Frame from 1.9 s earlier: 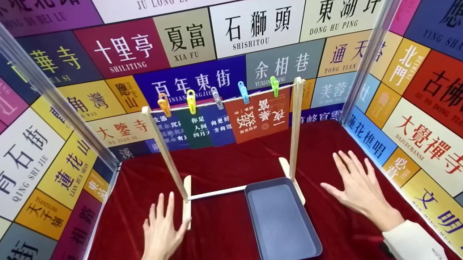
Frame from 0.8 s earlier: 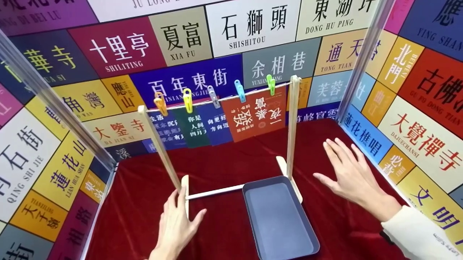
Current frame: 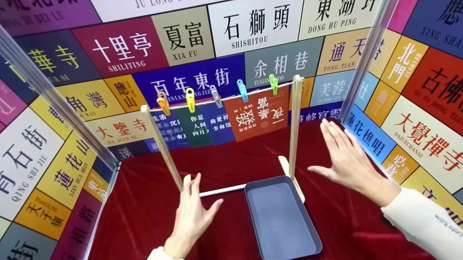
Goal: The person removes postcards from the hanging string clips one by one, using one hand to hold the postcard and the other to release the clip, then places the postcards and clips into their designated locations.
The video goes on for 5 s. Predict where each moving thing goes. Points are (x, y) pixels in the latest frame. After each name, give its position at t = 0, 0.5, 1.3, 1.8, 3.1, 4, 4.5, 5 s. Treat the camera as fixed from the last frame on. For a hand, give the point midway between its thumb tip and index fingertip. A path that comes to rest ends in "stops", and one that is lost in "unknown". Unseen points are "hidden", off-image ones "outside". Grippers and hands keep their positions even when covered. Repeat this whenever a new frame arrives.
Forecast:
left hand: (215, 183) (222, 181) (235, 169) (238, 162) (246, 155) (254, 154) (257, 151) (263, 146)
right hand: (317, 143) (314, 141) (304, 130) (301, 122) (295, 104) (287, 95) (285, 89) (283, 86)

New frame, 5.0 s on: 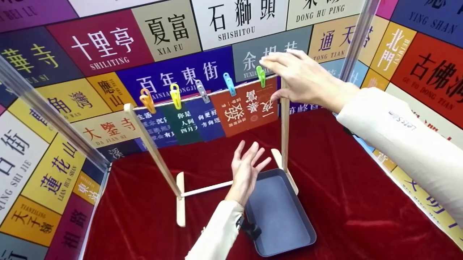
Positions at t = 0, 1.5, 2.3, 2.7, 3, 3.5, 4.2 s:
red postcard reading 一夜暴富: (260, 102) (260, 102) (260, 102) (262, 107) (263, 109) (264, 110) (264, 116)
left hand: (253, 140) (269, 124) (272, 123) (272, 124) (275, 124) (277, 127) (277, 134)
right hand: (270, 78) (263, 72) (262, 70) (263, 72) (264, 73) (264, 71) (268, 60)

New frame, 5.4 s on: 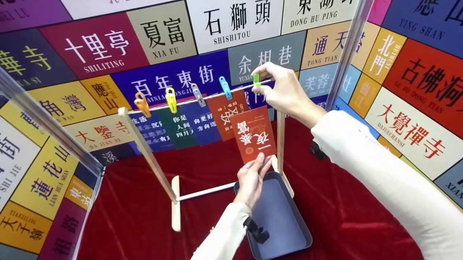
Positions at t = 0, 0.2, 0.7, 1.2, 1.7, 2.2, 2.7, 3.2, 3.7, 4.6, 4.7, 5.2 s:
red postcard reading 一夜暴富: (254, 135) (252, 139) (247, 147) (241, 153) (233, 160) (223, 166) (217, 175) (219, 183) (218, 194) (212, 209) (213, 211) (214, 218)
green clothespin: (257, 82) (257, 84) (256, 93) (257, 102) (253, 112) (252, 123) (252, 136) (254, 145) (256, 154) (257, 167) (258, 169) (260, 176)
left hand: (268, 152) (266, 156) (261, 162) (253, 171) (242, 180) (233, 185) (222, 194) (220, 201) (216, 209) (203, 217) stops
right hand: (258, 79) (258, 82) (257, 91) (258, 99) (255, 110) (255, 121) (254, 135) (256, 144) (257, 152) (259, 164) (259, 166) (259, 172)

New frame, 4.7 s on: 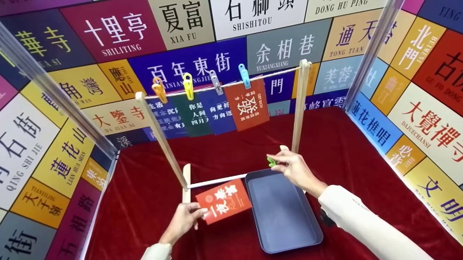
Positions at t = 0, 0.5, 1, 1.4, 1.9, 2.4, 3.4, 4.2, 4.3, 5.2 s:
red postcard reading 一夜暴富: (224, 201) (224, 208) (223, 217) (221, 222) (221, 226) (224, 224) (224, 218) stops
green clothespin: (271, 162) (273, 168) (272, 175) (272, 179) (273, 181) (270, 183) (269, 183) (269, 184) (269, 185) (273, 186)
left hand: (213, 206) (212, 206) (213, 206) (213, 207) (216, 207) (222, 204) (225, 196) (226, 198) (226, 198) (226, 190)
right hand: (273, 159) (273, 165) (274, 173) (273, 177) (274, 178) (273, 182) (275, 181) (277, 182) stops

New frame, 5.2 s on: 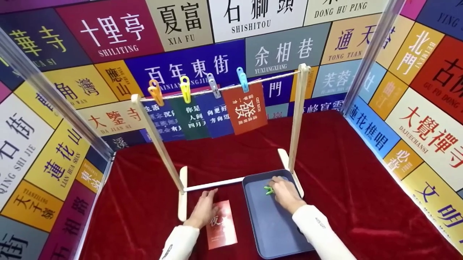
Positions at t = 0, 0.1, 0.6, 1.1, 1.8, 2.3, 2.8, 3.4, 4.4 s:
left hand: (223, 194) (224, 192) (228, 184) (232, 180) (239, 173) (242, 165) (240, 154) (234, 133) (235, 118)
right hand: (277, 185) (276, 184) (269, 178) (272, 171) (264, 166) (267, 153) (270, 133) (265, 104) (246, 73)

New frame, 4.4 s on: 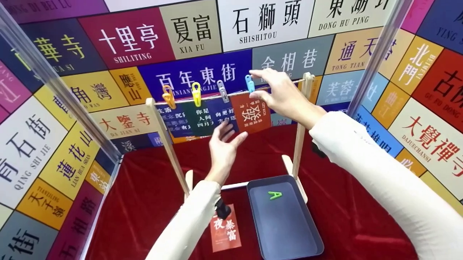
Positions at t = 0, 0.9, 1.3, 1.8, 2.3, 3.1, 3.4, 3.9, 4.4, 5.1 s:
red postcard reading 發: (251, 113) (251, 112) (252, 115) (251, 117) (252, 120) (253, 126) (251, 127) (249, 130) (242, 137) (235, 143)
light blue clothespin: (250, 85) (250, 86) (250, 86) (249, 87) (250, 83) (255, 83) (256, 83) (261, 85) (265, 97) (272, 105)
left hand: (241, 123) (245, 120) (248, 122) (247, 123) (246, 127) (245, 133) (243, 134) (241, 137) (234, 144) (227, 152)
right hand: (254, 80) (250, 79) (251, 79) (251, 83) (251, 79) (255, 83) (257, 82) (261, 81) (266, 93) (272, 105)

